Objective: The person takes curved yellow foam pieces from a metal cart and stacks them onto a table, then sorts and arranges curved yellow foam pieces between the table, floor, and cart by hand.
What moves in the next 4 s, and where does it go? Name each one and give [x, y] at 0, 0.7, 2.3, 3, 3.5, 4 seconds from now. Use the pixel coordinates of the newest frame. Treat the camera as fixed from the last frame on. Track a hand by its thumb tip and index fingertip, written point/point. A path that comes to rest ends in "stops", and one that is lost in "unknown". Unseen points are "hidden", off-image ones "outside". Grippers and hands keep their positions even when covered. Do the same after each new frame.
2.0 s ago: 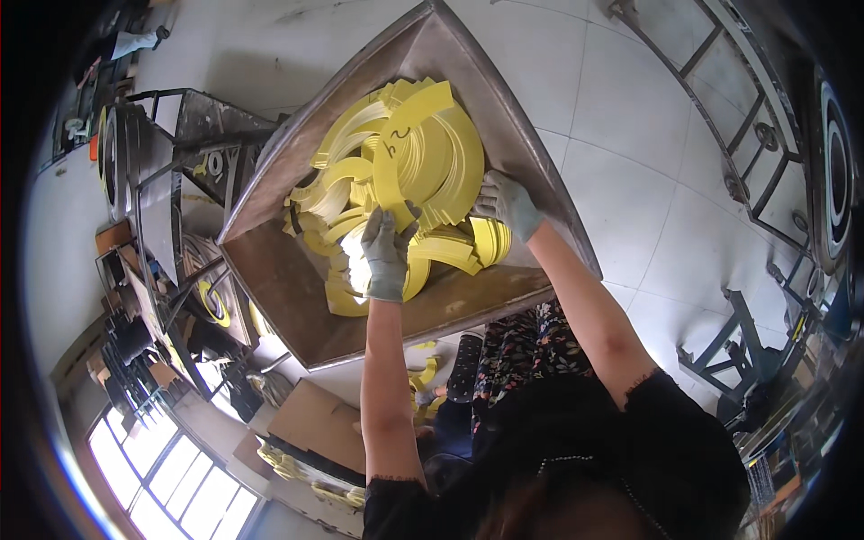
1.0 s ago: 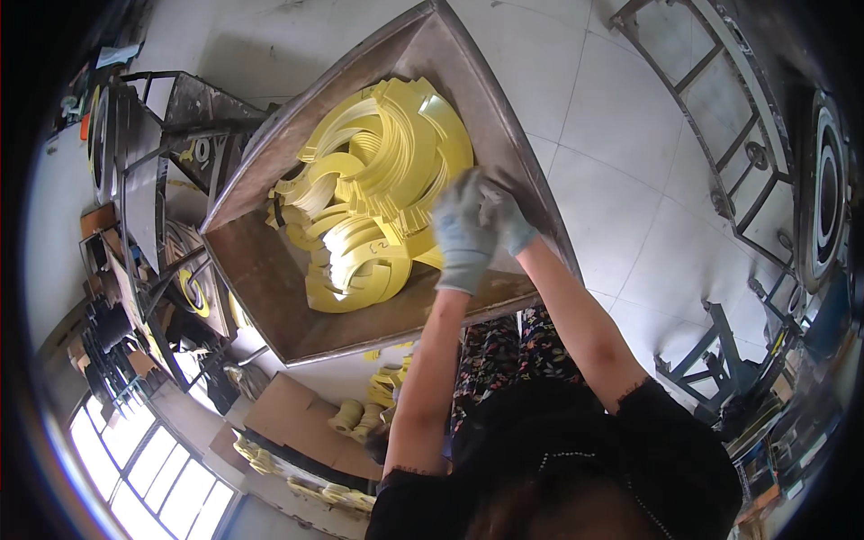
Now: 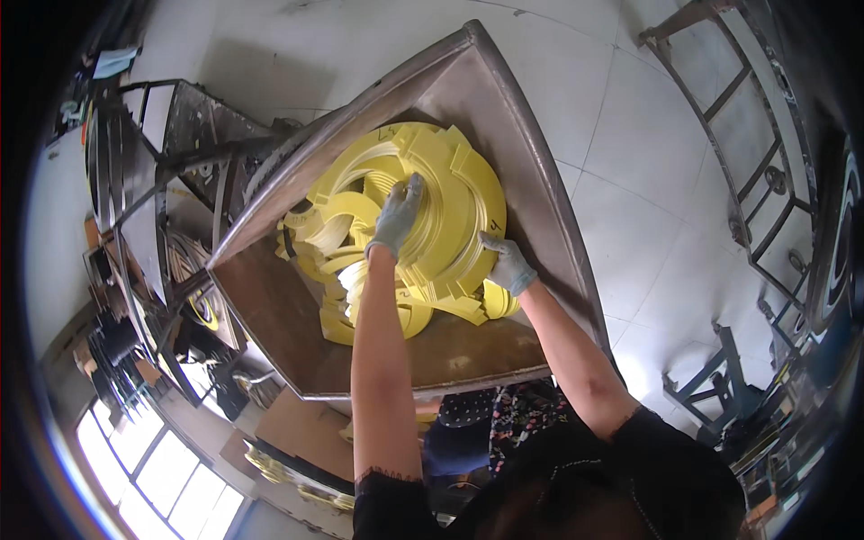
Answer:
curved yellow foam piece with a handwritten number: [489, 209] [412, 222] [472, 365] [509, 453] [767, 303] hidden
stack of wide yellow foam arcs: [452, 209] [390, 214] [454, 387] [494, 472] [753, 337] [820, 110]
left hand: [417, 178]/[406, 184] [344, 176]/[368, 188] [402, 405]/[453, 359] [491, 465]/[512, 406] [750, 333]/[727, 272] unknown
right hand: [482, 232]/[466, 227] [404, 251]/[452, 222] [492, 428]/[482, 366] [520, 488]/[496, 446] [784, 374]/[768, 298] [832, 139]/[816, 106]

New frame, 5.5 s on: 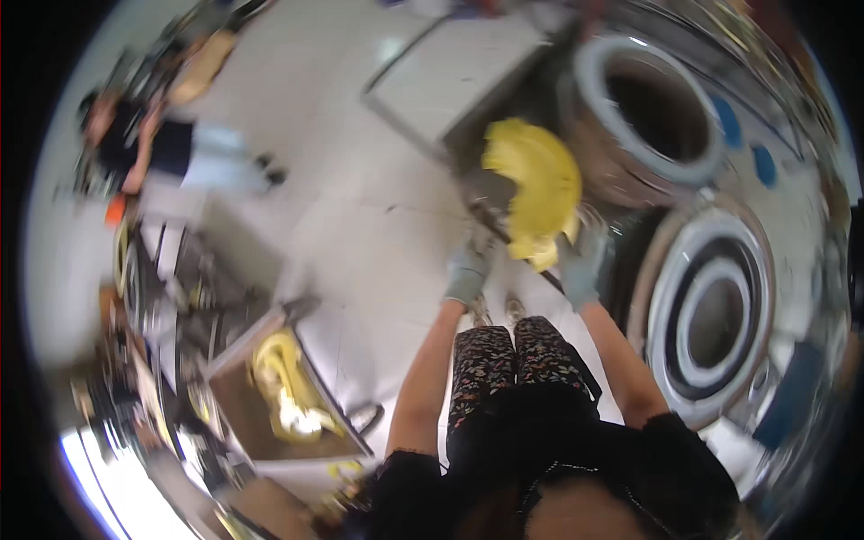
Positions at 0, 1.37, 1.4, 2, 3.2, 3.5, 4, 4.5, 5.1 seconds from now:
curved yellow foam strip: hidden [271, 365] [272, 365] [265, 390] [269, 377] [269, 377] [269, 377] hidden hidden
thick stack of yellow foam arcs: hidden [308, 365] [308, 365] [308, 365] [296, 367] [290, 368] [289, 372] [295, 396] [291, 459]
left hand: [493, 240]/[480, 224] [303, 385]/[291, 384] [304, 383]/[292, 382] [289, 406]/[291, 401] [290, 373]/[304, 369] [283, 372]/[297, 367] [289, 376]/[301, 371] [303, 414]/[312, 406] [300, 480]/[310, 464]
right hand: [563, 234]/[577, 209] [329, 380]/[332, 376] [328, 379]/[331, 375] [320, 376]/[326, 367] [299, 374]/[305, 368] [290, 374]/[295, 368] [297, 377]/[303, 370] [306, 408]/[314, 393] [300, 468]/[299, 452]

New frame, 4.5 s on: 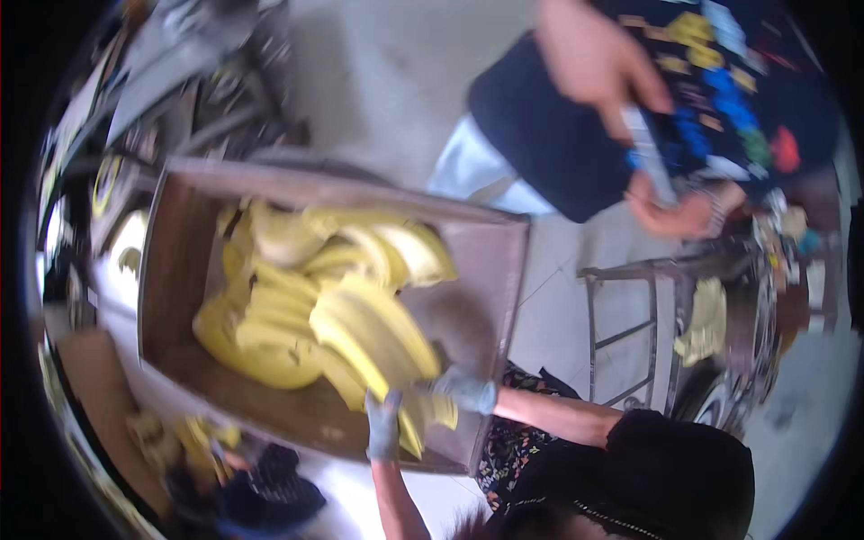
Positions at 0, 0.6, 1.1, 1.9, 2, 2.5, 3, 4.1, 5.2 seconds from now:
thick stack of yellow foam arcs: [381, 348] [406, 493] outside outside outside [323, 514] [261, 481] [220, 413] [217, 378]
plain curved yellow foam piece: hidden hidden hidden hidden hidden hidden hidden [212, 417] [214, 379]
left hand: [396, 392]/[385, 374] [408, 533]/[398, 492] outside outside outside outside/[342, 521] [294, 516]/[273, 482] [223, 426]/[222, 412] [215, 421]/[207, 424]
right hand: [414, 386]/[411, 357] [456, 517]/[416, 478] outside outside outside [374, 532]/[364, 514] [284, 503]/[281, 488] [211, 427]/[214, 415] [224, 387]/[215, 368]

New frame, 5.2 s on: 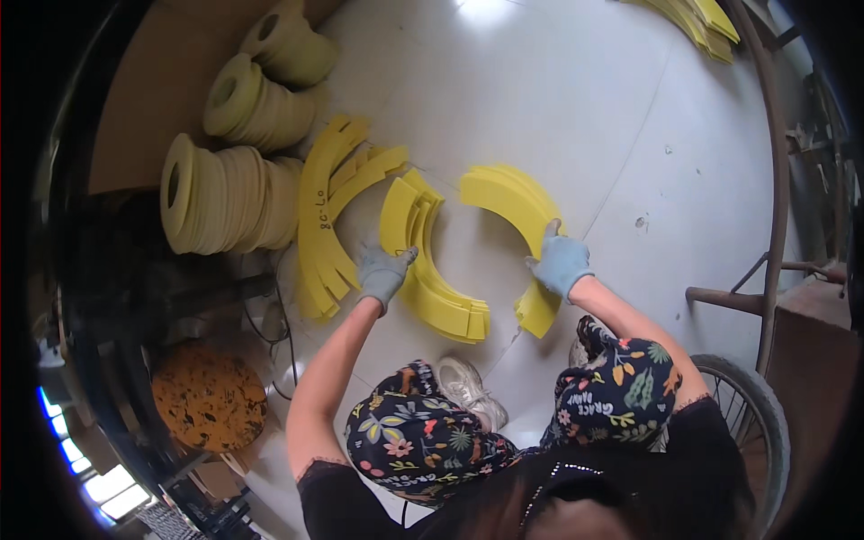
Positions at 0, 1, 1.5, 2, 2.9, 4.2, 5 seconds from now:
thick stack of yellow foam arcs: [532, 224] [545, 258] stops
curved yellow foam piece marked 42: [394, 250] [451, 261] [434, 204] [399, 234] [436, 239] [341, 249] [424, 275]
plain curved yellow foam piece: [532, 224] [465, 241] [475, 205] [474, 256] [483, 265] [490, 166] [509, 203]
left hand: [410, 244]/[384, 222] [447, 225]/[471, 225] [394, 229]/[388, 197] [412, 238]/[290, 186] [439, 235]/[353, 177] [263, 282]/[230, 279] [442, 342]/[441, 340]
right hand: [534, 262]/[563, 222] [513, 219]/[485, 201] [507, 250]/[509, 206] [466, 267]/[468, 246] [446, 249]/[438, 231] [496, 196]/[486, 160] [538, 203]/[504, 187]

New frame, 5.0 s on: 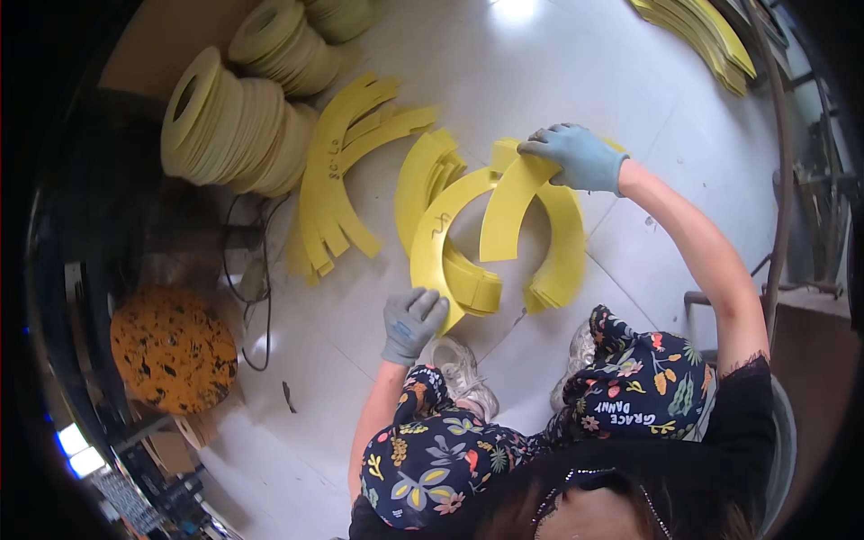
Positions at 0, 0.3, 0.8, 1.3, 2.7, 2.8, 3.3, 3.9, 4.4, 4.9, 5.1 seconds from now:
thick stack of yellow foam arcs: [563, 227] [563, 227] [563, 227] [549, 209] [517, 237] stops
curved yellow foam piece marked 42: [432, 232] [441, 236] [417, 222] [417, 218] hidden hidden hidden hidden hidden hidden hidden
plain curved yellow foam piece: [529, 169] [565, 169] [561, 202] [545, 210] hidden hidden hidden hidden hidden hidden hidden
left hand: [441, 309]/[443, 303] [457, 320]/[468, 304] [452, 311]/[461, 287] [436, 260]/[423, 246] [709, 448]/[667, 433] [746, 448]/[698, 442] unknown
right hand: [557, 173]/[527, 152] [584, 188]/[580, 162] [565, 205]/[588, 188] [566, 218]/[562, 236] unknown

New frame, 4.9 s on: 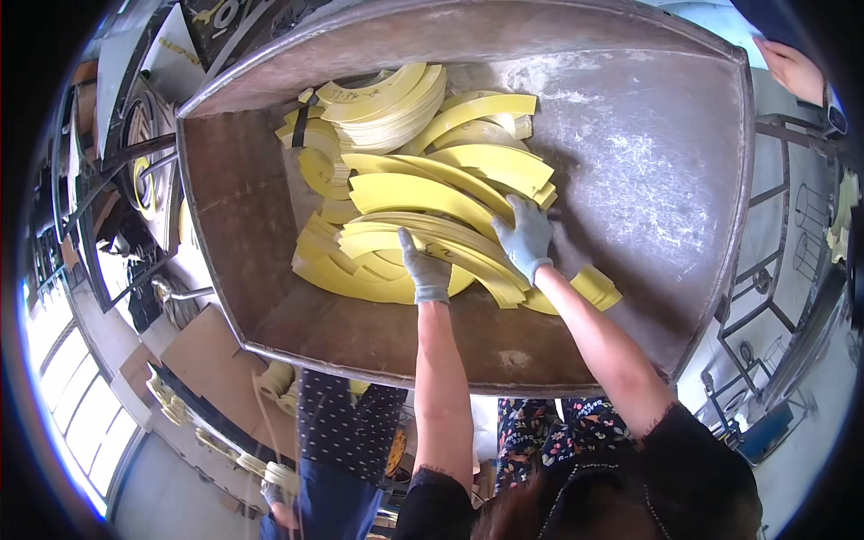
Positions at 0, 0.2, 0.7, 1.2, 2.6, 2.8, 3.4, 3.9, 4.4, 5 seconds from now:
stack of long yellow foam arcs marked 23: [445, 229] [437, 227] [446, 212] [425, 221] [444, 173] [445, 162] [445, 181] [426, 317] [349, 507] [380, 532]
left hand: [398, 228]/[419, 211] [412, 222]/[426, 210] [407, 205]/[403, 194] [394, 211]/[409, 196] [354, 191]/[380, 155] [379, 173]/[403, 155] [393, 197]/[404, 166] [421, 321]/[450, 272] [362, 509]/[374, 466] [381, 533]/[365, 517]
right hand: [495, 219]/[513, 195] [485, 221]/[506, 190] [418, 183]/[426, 143] [399, 192]/[407, 157] [376, 163]/[399, 146] [400, 135]/[411, 123] [409, 155]/[418, 143] [504, 295]/[502, 271] [392, 529]/[349, 523] [423, 537]/[375, 531]

